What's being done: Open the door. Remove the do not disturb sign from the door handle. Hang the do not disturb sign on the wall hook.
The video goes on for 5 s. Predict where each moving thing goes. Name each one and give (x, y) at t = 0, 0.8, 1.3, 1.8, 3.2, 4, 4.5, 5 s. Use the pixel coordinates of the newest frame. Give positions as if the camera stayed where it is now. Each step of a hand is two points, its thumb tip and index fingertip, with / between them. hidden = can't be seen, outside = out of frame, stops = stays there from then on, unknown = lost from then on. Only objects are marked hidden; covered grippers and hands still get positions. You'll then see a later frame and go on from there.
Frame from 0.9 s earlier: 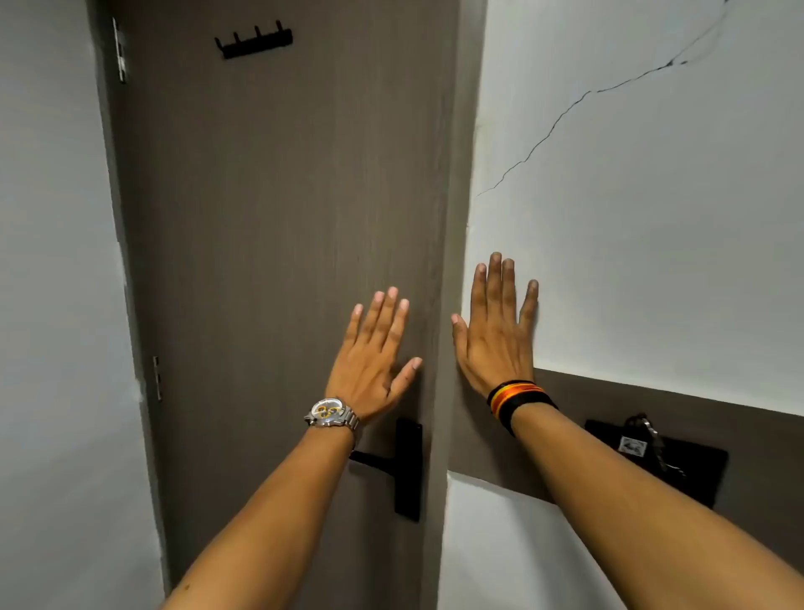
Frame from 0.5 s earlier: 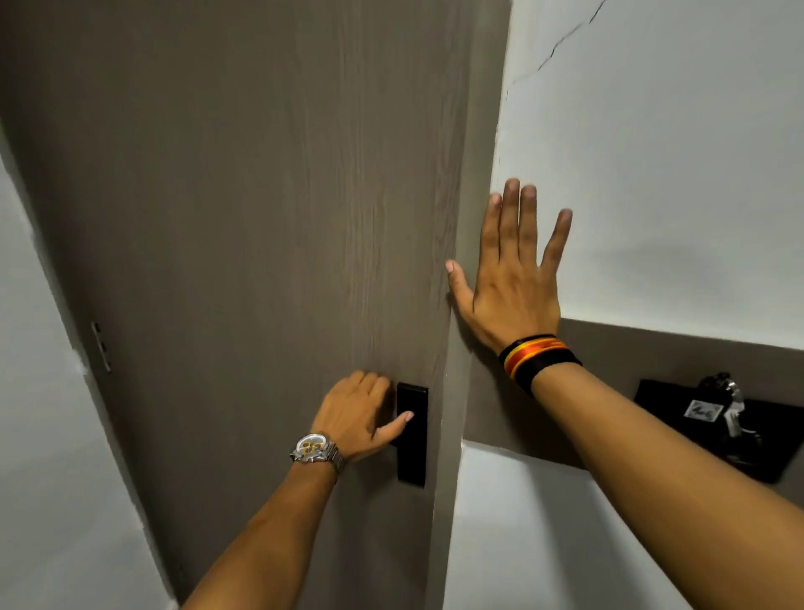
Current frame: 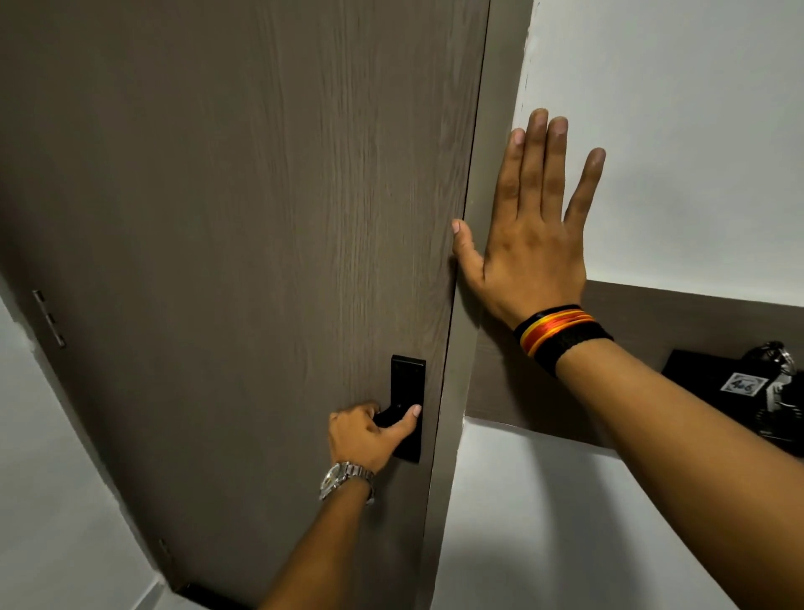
brown wooden door with black handle: (264, 252) (238, 265) (183, 290) (39, 392) outside outside (161, 248) (198, 266)
white do not disturb sign: hidden hidden (382, 575) outside outside (442, 214) (604, 205) (610, 205)
left hand: (419, 410)/(380, 435) (388, 468)/(348, 489) (293, 580)/(261, 554) outside outside outside (352, 530)/(291, 443) (397, 466)/(314, 397)
right hand: (459, 211)/(527, 126) (487, 216)/(522, 132) (404, 521)/(387, 463) outside outside (374, 229)/(429, 257) (521, 169)/(595, 174) (552, 165)/(609, 178)

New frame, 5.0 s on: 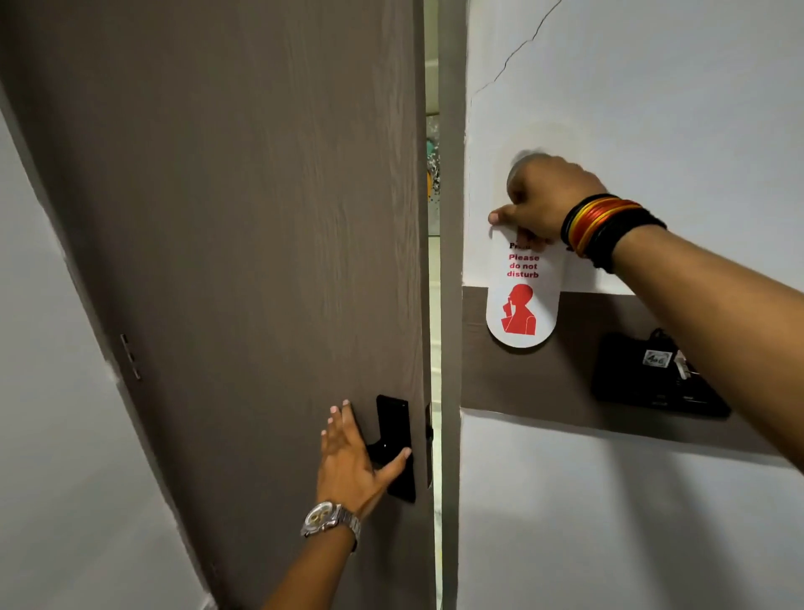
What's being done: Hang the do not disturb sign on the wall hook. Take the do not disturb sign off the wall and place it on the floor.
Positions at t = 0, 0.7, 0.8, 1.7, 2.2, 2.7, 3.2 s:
brown wooden door with black handle: (258, 302) (283, 276) (279, 276) (266, 268) (256, 278) stops
white do not disturb sign: (530, 239) (528, 238) (528, 238) (525, 240) (512, 241) (596, 252) outside
left hand: (407, 447)/(341, 399) (424, 412)/(361, 379) (424, 411)/(361, 378) (423, 401)/(369, 366) (475, 256)/(480, 262) (550, 268)/(561, 279) outside
right hand: (490, 216)/(526, 222) (488, 212)/(526, 218) (488, 212)/(526, 216) (485, 215)/(521, 216) (470, 216)/(510, 219) (629, 268)/(623, 274) outside

